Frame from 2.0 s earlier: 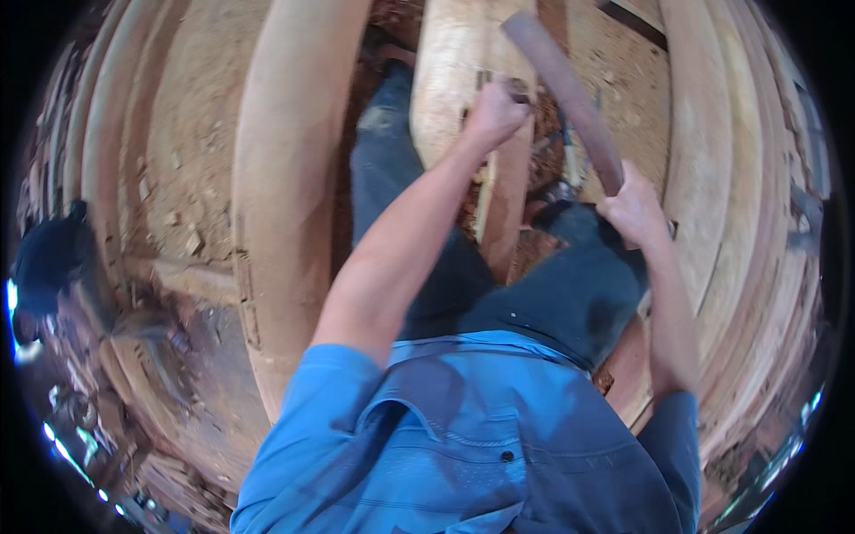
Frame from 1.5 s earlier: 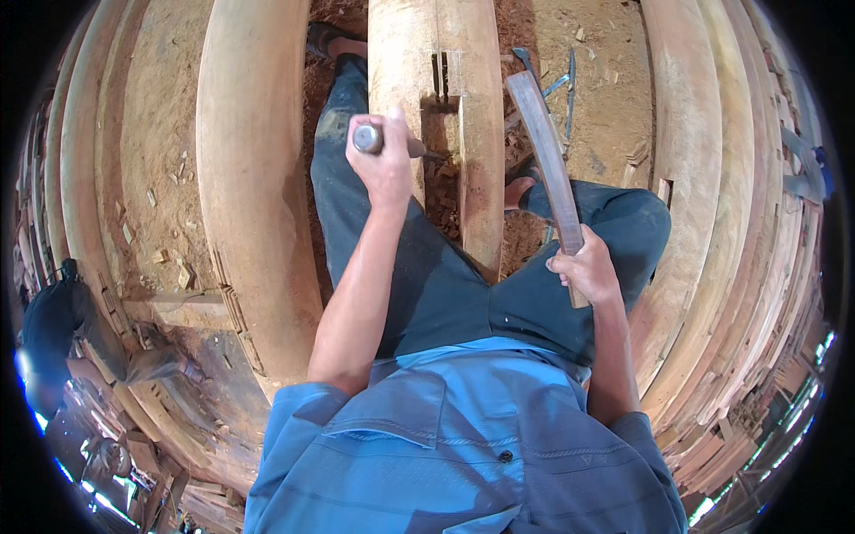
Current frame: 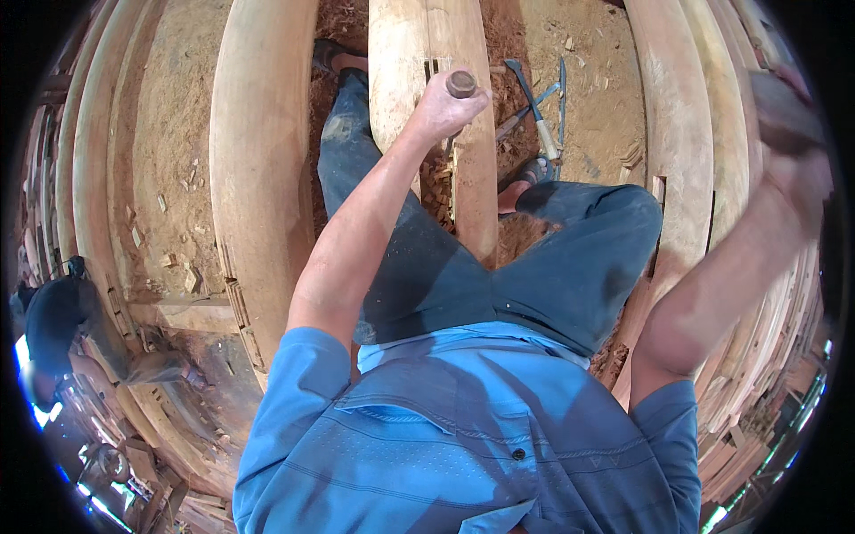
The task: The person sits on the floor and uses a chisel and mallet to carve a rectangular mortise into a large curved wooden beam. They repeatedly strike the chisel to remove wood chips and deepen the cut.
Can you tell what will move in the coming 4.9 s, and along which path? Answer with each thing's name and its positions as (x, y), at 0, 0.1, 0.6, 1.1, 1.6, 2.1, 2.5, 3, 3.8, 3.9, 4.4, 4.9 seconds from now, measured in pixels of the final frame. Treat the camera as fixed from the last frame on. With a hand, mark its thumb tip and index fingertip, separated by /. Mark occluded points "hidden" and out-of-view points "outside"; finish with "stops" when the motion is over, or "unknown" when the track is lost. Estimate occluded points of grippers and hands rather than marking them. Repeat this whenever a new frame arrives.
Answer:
wooden-handled chisel: (458, 93) (459, 91) (469, 83) (454, 120) (469, 96) (450, 234) (405, 135) (460, 99) (470, 90) (472, 91) (431, 116) (398, 99)
dark wooden club mallet: (785, 113) (709, 35) (718, 56) (492, 91) (571, 76) (552, 193) (566, 170) (566, 161) (503, 79) (514, 91) (498, 104) (558, 116)
left hand: (489, 94)/(471, 102) (489, 90)/(477, 97) (494, 83)/(483, 92) (500, 98)/(496, 87) (495, 100)/(480, 103) (472, 218)/(463, 223) (441, 112)/(428, 133) (490, 93)/(471, 107) (500, 88)/(491, 89) (500, 92)/(493, 85) (460, 108)/(452, 115) (432, 73)/(426, 88)

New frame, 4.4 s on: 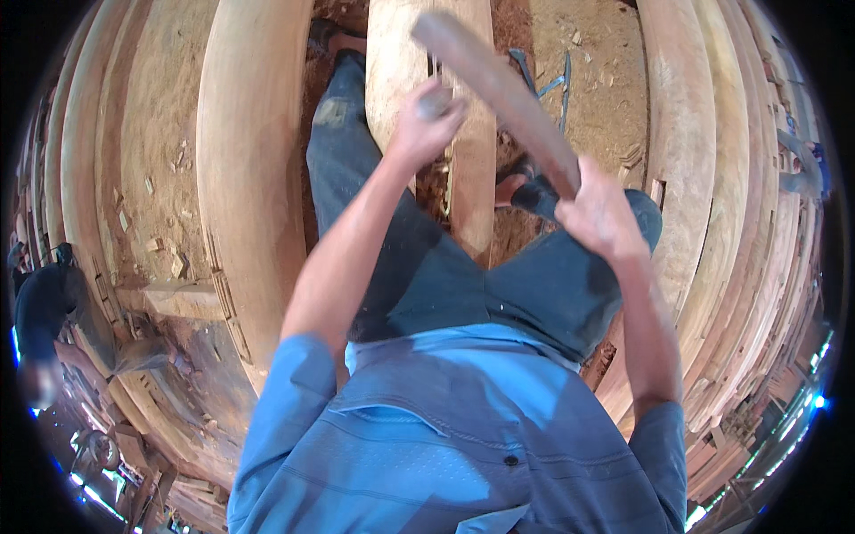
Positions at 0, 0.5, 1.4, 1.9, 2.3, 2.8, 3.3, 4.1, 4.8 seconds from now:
wooden-handled chisel: (433, 107) (399, 88) (444, 55) (463, 55) (459, 58) (462, 62) (458, 128) (427, 62) (430, 67)
dark wooden club mallet: (505, 99) (569, 118) (725, 109) (526, 75) (675, 21) (712, 71) (522, 114) (617, 121) (486, 71)
left hand: (464, 101)/(455, 107) (439, 63)/(430, 78) (472, 47)/(460, 62) (482, 58)/(478, 62) (483, 58)/(474, 64) (488, 58)/(477, 71) (483, 116)/(469, 129) (452, 52)/(440, 68) (461, 54)/(455, 55)
right hand: (568, 201)/(579, 173) (559, 243)/(573, 220) (647, 128)/(659, 114) (586, 176)/(592, 145) (604, 51)/(615, 52) (658, 102)/(660, 87) (564, 214)/(570, 189) (592, 206)/(604, 179) (570, 166)/(575, 135)

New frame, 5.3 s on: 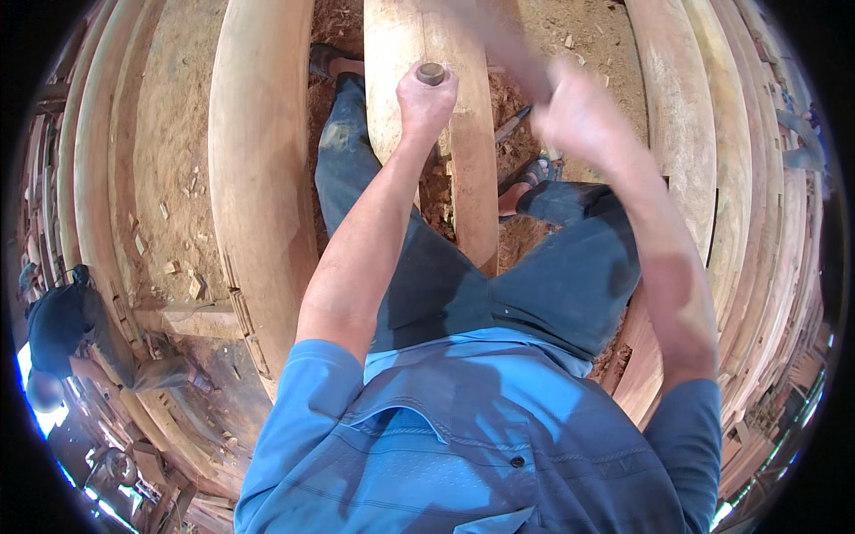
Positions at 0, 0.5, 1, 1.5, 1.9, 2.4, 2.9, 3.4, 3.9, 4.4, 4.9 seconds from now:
wooden-handled chisel: (430, 77) (406, 237) (383, 143) (401, 136) (406, 84) (424, 88) (447, 99) (431, 88) (430, 89) (430, 95) (400, 145)
dark wooden club mallet: (505, 47) (561, 175) (595, 113) (538, 80) (551, 85) (655, 127) (628, 83) (722, 97) (506, 77) (480, 98) (540, 172)
left hand: (453, 70)/(446, 77) (426, 208)/(417, 225) (409, 116)/(401, 134) (422, 117)/(411, 130) (434, 75)/(423, 83) (456, 91)/(441, 99) (473, 100)/(461, 102) (458, 88)/(446, 95) (454, 89)/(447, 94) (458, 101)/(448, 103) (437, 127)/(421, 143)
right hand: (549, 104)/(554, 87) (578, 273)/(588, 258) (594, 217)/(605, 194) (553, 129)/(558, 112) (545, 147)/(557, 132) (596, 226)/(616, 198) (599, 144)/(609, 117) (657, 110)/(661, 99) (545, 185)/(557, 159) (540, 183)/(546, 162) (545, 262)/(555, 251)

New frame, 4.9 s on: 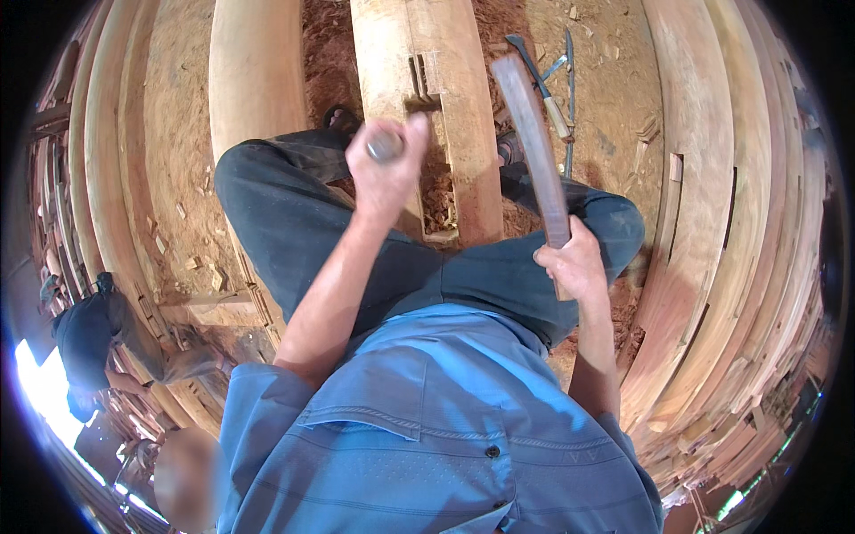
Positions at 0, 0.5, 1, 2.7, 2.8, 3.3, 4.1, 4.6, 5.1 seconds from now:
wooden-handled chisel: (386, 146) (408, 80) (391, 105) (396, 71) (394, 70) (399, 68) (402, 196) (366, 128) (420, 82)
dark wooden club mallet: (537, 158) (650, 95) (443, 104) (664, 37) (676, 26) (456, 56) (511, 134) (562, 169) (601, 79)
left hand: (421, 124)/(408, 141) (430, 85)/(414, 72) (417, 92)/(406, 78) (419, 65)/(411, 77) (418, 62)/(411, 73) (423, 58)/(420, 70) (425, 159)/(415, 176) (388, 99)/(384, 120) (440, 67)/(433, 82)
right hand: (543, 251)/(555, 238) (606, 172)/(626, 143) (532, 188)/(540, 158) (583, 101)/(596, 83) (598, 62)/(607, 62) (520, 130)/(528, 99) (541, 227)/(552, 208) (558, 262)/(569, 249) (584, 219)/(603, 207)

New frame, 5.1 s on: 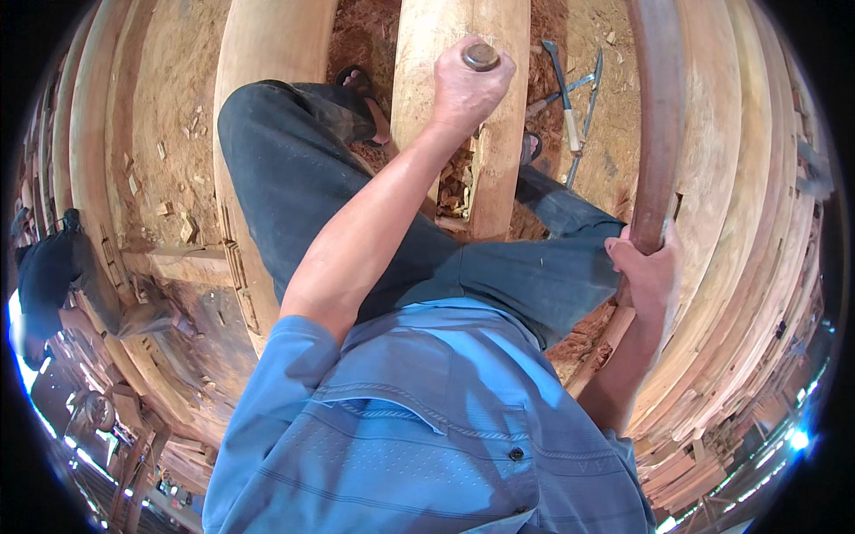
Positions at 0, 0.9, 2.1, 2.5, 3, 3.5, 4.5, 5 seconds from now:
wooden-handled chisel: (480, 64) (505, 69) (507, 61) (437, 79) (509, 73) (502, 62) (512, 63) (504, 58)
dark wooden club mallet: (660, 120) (581, 93) (655, 66) (586, 133) (796, 239) (775, 189) hidden (676, 52)
left hand: (505, 56)/(492, 68) (534, 72)/(521, 77) (534, 66)/(522, 72) (484, 76)/(470, 88) (536, 81)/(523, 80) (530, 68)/(515, 71) (535, 70)/(525, 69) (528, 68)/(517, 70)
right hand: (614, 240)/(630, 232) (615, 218)/(630, 190) (651, 138)/(665, 115) (577, 241)/(590, 228) (717, 259)/(754, 201) (791, 148)/(798, 113) (773, 60)/(766, 48) (639, 137)/(646, 120)

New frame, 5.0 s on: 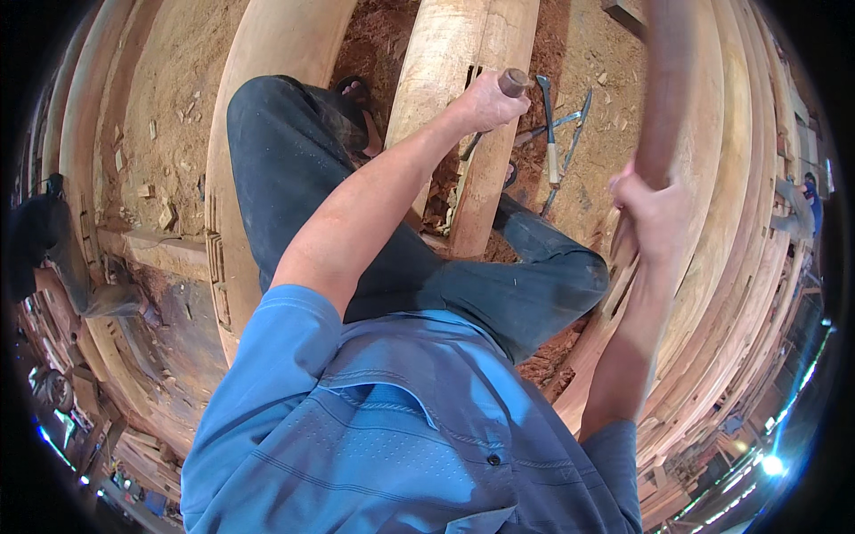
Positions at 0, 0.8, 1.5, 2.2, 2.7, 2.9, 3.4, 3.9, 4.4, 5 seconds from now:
wooden-handled chisel: (506, 92) (472, 94) (503, 90) (500, 98) (506, 100) (499, 104) (503, 120) (498, 121) (495, 130) (488, 145)
dark wooden club mallet: (665, 107) (570, 203) (601, 156) (536, 97) (541, 97) (543, 97) (567, 181) (760, 240) (564, 123) (537, 139)
left hand: (527, 104)/(516, 104) (509, 95)/(486, 98) (538, 90)/(519, 100) (539, 97)/(525, 99) (534, 106)/(517, 111) (528, 124)/(512, 127) (526, 123)/(511, 127) (526, 127)/(509, 128) (522, 139)/(506, 135) (512, 154)/(505, 145)
right hand: (621, 178)/(628, 164) (544, 266)/(554, 257) (569, 253)/(584, 241) (590, 189)/(600, 160) unknown

